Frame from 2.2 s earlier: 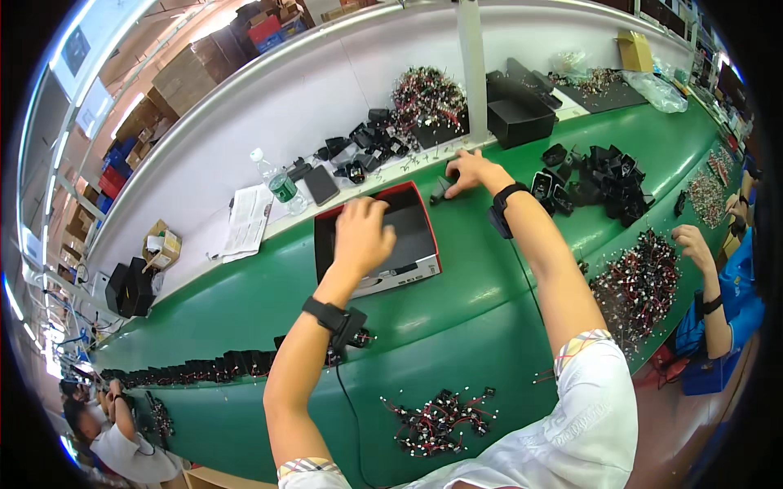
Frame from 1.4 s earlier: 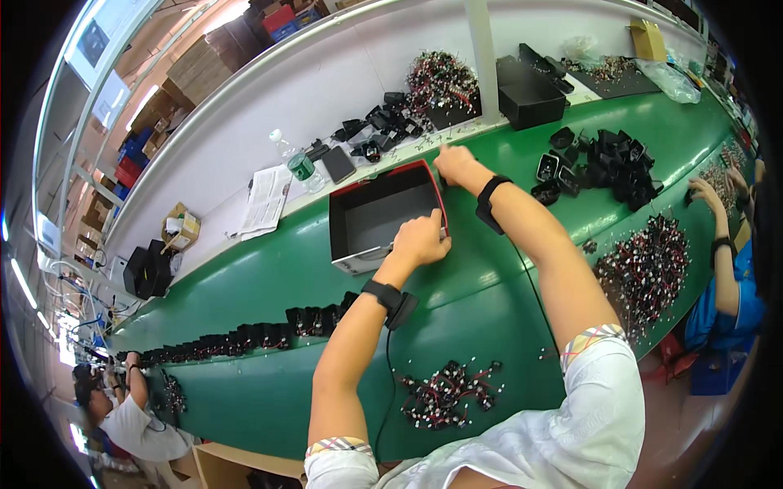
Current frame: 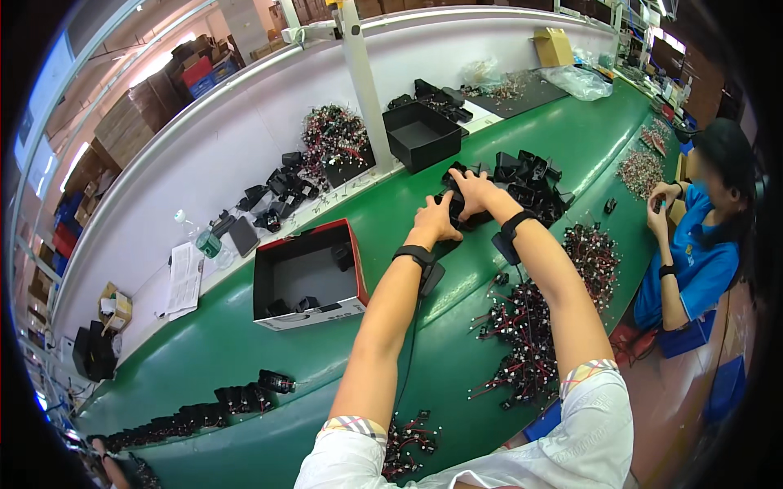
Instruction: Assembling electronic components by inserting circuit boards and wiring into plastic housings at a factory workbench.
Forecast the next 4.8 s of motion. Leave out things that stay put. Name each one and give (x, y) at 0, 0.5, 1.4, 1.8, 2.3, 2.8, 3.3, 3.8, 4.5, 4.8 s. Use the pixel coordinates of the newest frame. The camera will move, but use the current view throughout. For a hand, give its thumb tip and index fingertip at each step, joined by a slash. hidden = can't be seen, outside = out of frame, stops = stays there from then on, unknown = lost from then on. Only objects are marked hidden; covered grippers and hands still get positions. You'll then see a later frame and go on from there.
bunch of black plastic housings: (458, 199) (448, 216) (302, 286) (302, 286) (302, 286) (302, 286) hidden hidden hidden hidden
bunch of black plastic housings: hidden hidden hidden (469, 207) (464, 190) (441, 185) (325, 218) hidden hidden hidden
bunch of black plastic housings: (536, 193) (536, 193) (536, 193) (536, 193) (536, 193) (536, 193) (536, 193) (536, 193) (510, 213) (500, 218)
left hand: (456, 241)/(449, 191) (447, 236)/(435, 201) (312, 250)/(311, 236) (421, 239)/(422, 204) (435, 224)/(423, 211) (421, 169)/(434, 177) (300, 210)/(305, 213) (312, 261)/(302, 243) (496, 242)/(494, 193) (488, 244)/(487, 202)
right hand: (465, 223)/(452, 169) (449, 227)/(452, 196) (423, 217)/(419, 187) (474, 224)/(468, 200) (474, 194)/(472, 188) (436, 174)/(441, 174) (320, 214)/(317, 211) (463, 177)/(468, 150) (510, 235)/(512, 187) (498, 229)/(493, 194)

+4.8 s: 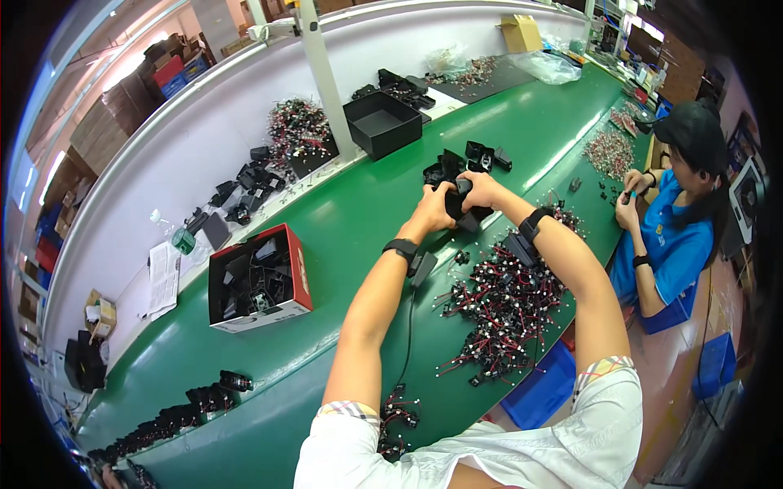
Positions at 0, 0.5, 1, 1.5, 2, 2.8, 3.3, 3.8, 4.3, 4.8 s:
red and white cardboard box: (258, 279) (258, 279) (258, 279) (258, 279) (258, 279) (258, 279) (258, 279) (258, 279) (225, 306) (227, 308)
bunch of black plastic housings: (461, 202) (269, 239) (246, 283) (246, 283) (246, 283) (246, 283) hidden hidden hidden hidden
bunch of black plastic housings: (469, 161) (469, 161) (469, 161) (451, 179) (450, 177) (375, 195) (246, 276) (243, 273) hidden hidden
black plastic housing: hidden hidden hidden hidden hidden hidden (399, 191) (399, 191) (399, 196) (234, 270)
left hand: (452, 228)/(449, 187) (273, 267)/(258, 217) (245, 292)/(238, 283) (317, 282)/(312, 264) (453, 204)/(431, 161) (377, 214)/(354, 181) (255, 303)/(227, 262) (266, 288)/(241, 266) (268, 304)/(253, 291) (288, 309)/(270, 294)
right hand: (461, 212)/(456, 178) (279, 243)/(266, 207) (394, 177)/(394, 152) (469, 166)/(483, 145) (458, 177)/(463, 159) (368, 179)/(368, 184) (268, 251)/(267, 245) (445, 241)/(437, 217) (399, 204)/(398, 186) (247, 271)/(230, 241)

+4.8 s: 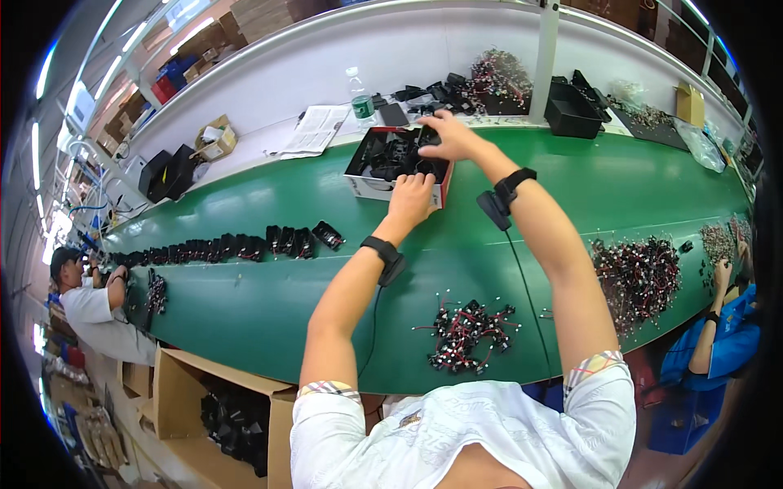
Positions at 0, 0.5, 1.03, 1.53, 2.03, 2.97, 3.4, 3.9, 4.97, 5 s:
red and white cardboard box: (399, 166) (385, 146) (222, 265) (185, 411) (171, 385) (453, 206) (598, 116) (584, 103) stops
left hand: (434, 206)/(430, 183) (430, 189)/(432, 179) (284, 284)/(252, 280) (166, 461)/(160, 439) (145, 448)/(136, 422) (457, 290)/(466, 274) (358, 279)/(358, 268) (360, 275)/(359, 267) (274, 410)/(261, 408) (271, 411)/(257, 408)
right hand: (427, 151)/(424, 121) (496, 183)/(496, 151) (482, 198)/(468, 171) (454, 195)/(441, 177) (485, 222)/(468, 199) (515, 220)/(506, 217) (627, 128)/(619, 135) (547, 169)/(548, 164) (483, 298)/(483, 280) (484, 297)/(483, 278)

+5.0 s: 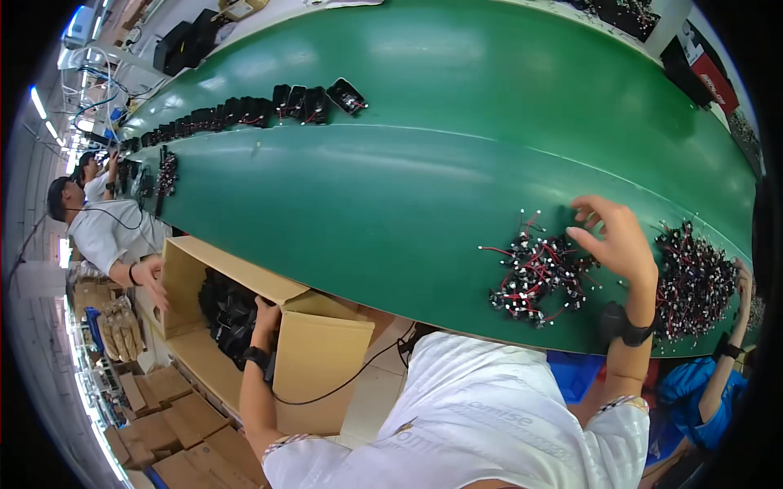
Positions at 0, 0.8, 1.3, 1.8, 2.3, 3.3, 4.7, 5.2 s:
black plastic housing: hidden hidden hidden (410, 237) (419, 247) (433, 248) (388, 216) (360, 96)
black plastic housing: hidden (192, 268) (344, 154) (344, 154) (344, 154) (344, 154) (344, 154) (364, 158)
black plastic housing: hidden (211, 286) (336, 205) stops
black plastic housing: hidden (209, 278) (365, 205) stops
small circuit board with wires: hidden hidden hidden (532, 234) (512, 214) (440, 243) hidden (361, 97)
left hand: (284, 298)/(269, 292) (234, 289)/(205, 274) (334, 237)/(314, 182) (429, 249)/(415, 203) (425, 260)/(433, 223) (451, 280)/(442, 207) (403, 210)/(381, 168) (370, 174)/(359, 160)
right hand: (577, 233)/(581, 208) (595, 216)/(595, 186) (588, 226)/(589, 200) (523, 239)/(541, 229) (527, 219)/(522, 200) (456, 272)/(461, 263) (440, 226)/(432, 198) (377, 115)/(377, 96)

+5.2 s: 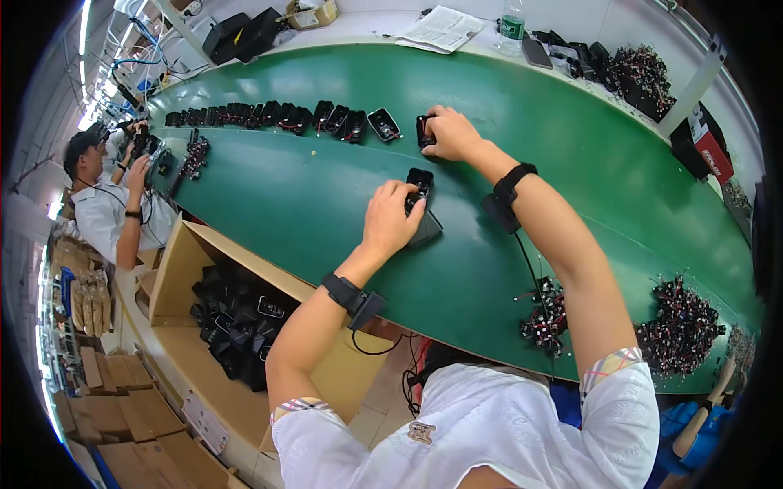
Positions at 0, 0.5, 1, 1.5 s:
black plastic housing: (418, 188) (445, 201) (470, 274) (479, 279)
left hand: (421, 204)/(413, 189) (450, 224)/(439, 207) (474, 296)/(466, 278) (483, 297)/(490, 257)
right hand: (431, 154)/(435, 137) (564, 242)/(568, 233) (548, 253)/(551, 254) (537, 272)/(534, 257)

